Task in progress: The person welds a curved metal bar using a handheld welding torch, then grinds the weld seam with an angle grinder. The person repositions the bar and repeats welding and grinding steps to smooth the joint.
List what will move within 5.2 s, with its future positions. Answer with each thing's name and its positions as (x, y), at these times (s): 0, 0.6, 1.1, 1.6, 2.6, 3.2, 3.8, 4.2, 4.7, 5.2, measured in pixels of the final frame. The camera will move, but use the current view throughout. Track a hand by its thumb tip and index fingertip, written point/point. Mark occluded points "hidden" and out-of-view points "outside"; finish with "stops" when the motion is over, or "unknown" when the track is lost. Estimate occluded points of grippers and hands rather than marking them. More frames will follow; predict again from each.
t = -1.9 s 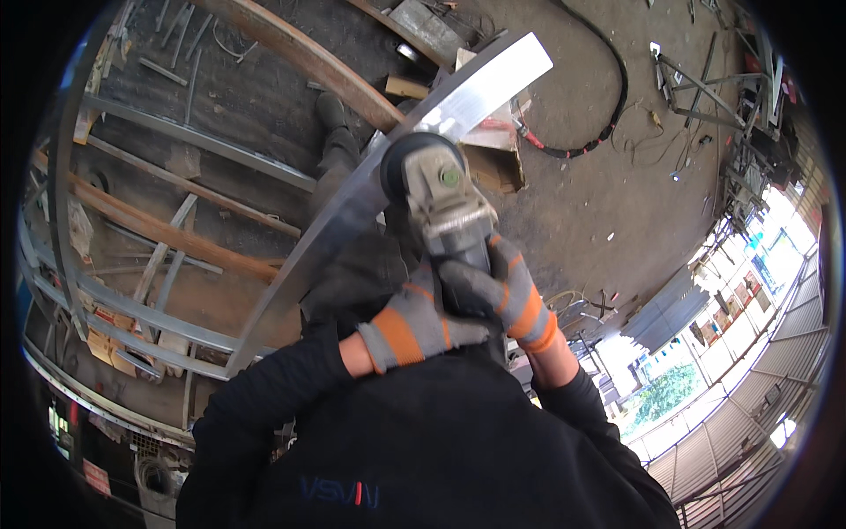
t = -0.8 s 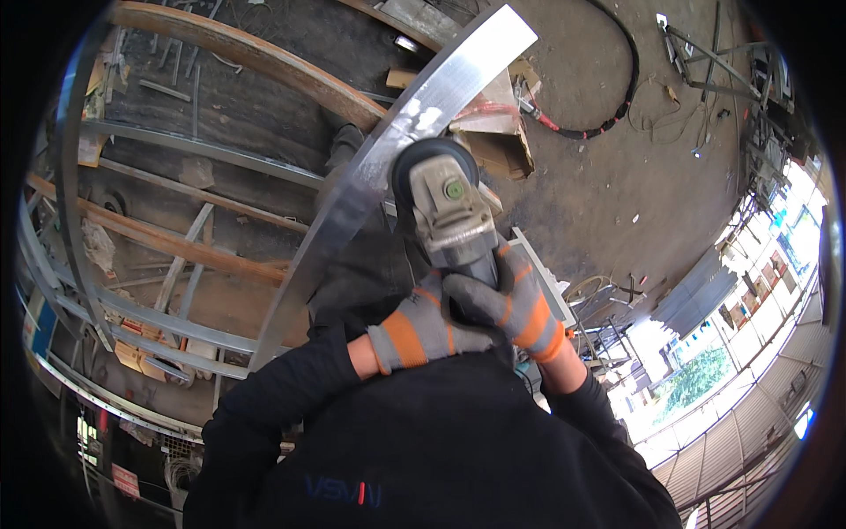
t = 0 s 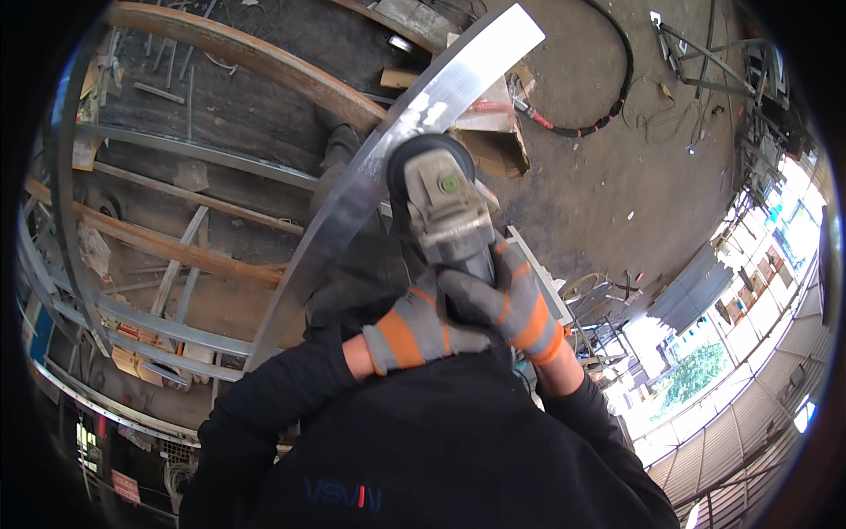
left hand: (489, 343)/(489, 272) (490, 343)/(491, 265) (487, 343)/(485, 259) (484, 338)/(485, 266) (485, 337)/(482, 277) (482, 335)/(480, 288) (487, 344)/(492, 295) (485, 341)/(488, 289) (486, 334)/(486, 291) (491, 332)/(494, 292)
right hand: (449, 293)/(439, 251) (450, 286)/(446, 254) (448, 281)/(446, 244) (448, 286)/(449, 242) (448, 289)/(441, 246) (446, 298)/(450, 253) (459, 302)/(444, 283) (457, 296)/(448, 268) (458, 297)/(448, 276) (463, 285)/(450, 250)

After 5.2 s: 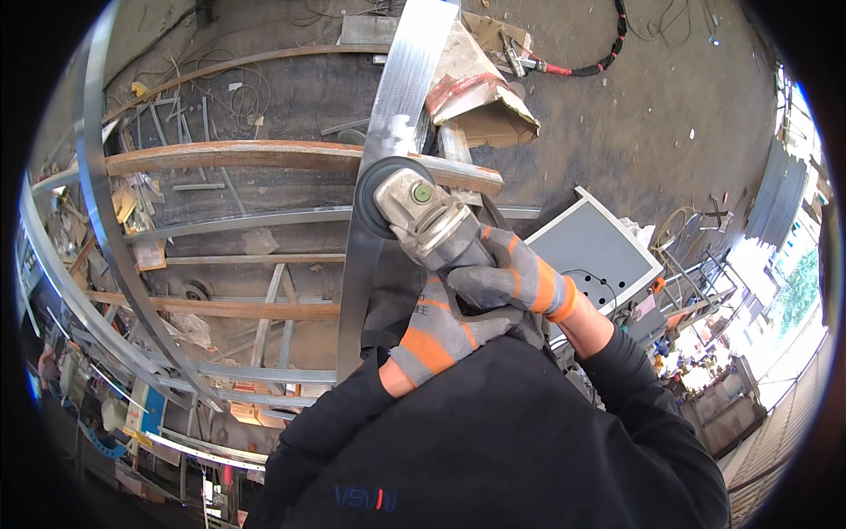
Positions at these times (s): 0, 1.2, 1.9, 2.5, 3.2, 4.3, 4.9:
angle grinder: (449, 241) (562, 205) (450, 232) (423, 231) (423, 236) (417, 230) (437, 232)
shiny square metal bar: (370, 197) (379, 197) (368, 218) stops
left hand: (511, 318)/(505, 275) (386, 274)/(345, 243) (372, 267)/(327, 240) stops
right hand: (460, 278)/(444, 247) (560, 256)/(540, 224) (444, 283)/(450, 236) (419, 281)/(432, 239) (414, 282)/(433, 240) (412, 281)/(431, 238) (432, 281)/(447, 236)

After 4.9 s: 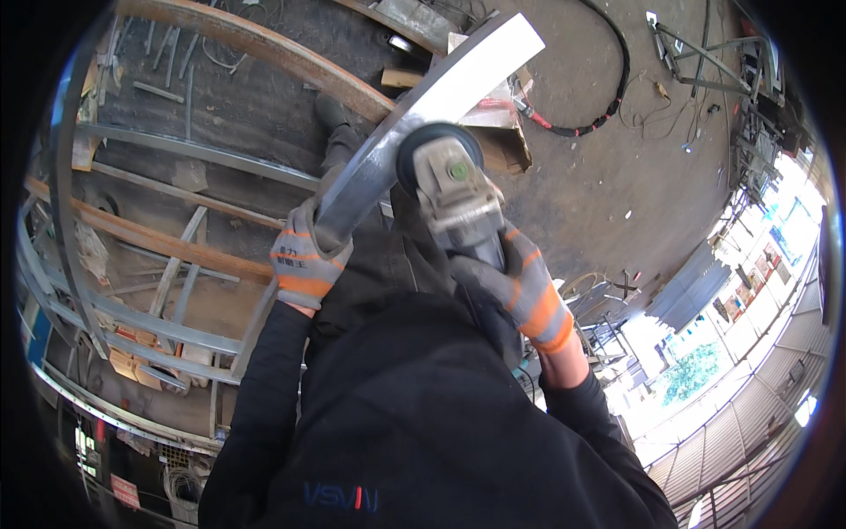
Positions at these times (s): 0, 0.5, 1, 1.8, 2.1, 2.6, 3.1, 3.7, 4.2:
angle grinder: (467, 225) (464, 228) (460, 234) (492, 250) (471, 240) (469, 239) (465, 236) (461, 226) (471, 237)
left hand: (345, 236)/(313, 198) (344, 235)/(313, 198) (346, 236)/(313, 198) (427, 311)/(419, 254) (496, 334)/(492, 253) (497, 333)/(498, 257) (492, 334)/(497, 256) (494, 332)/(499, 262) (497, 326)/(500, 266)
right hand: (454, 270)/(466, 231) (452, 276)/(464, 236) (445, 277)/(458, 236) (474, 294)/(482, 246) (459, 295)/(462, 260) (459, 288)/(463, 251) (452, 282)/(458, 247) (457, 290)/(446, 252) (462, 292)/(446, 255)

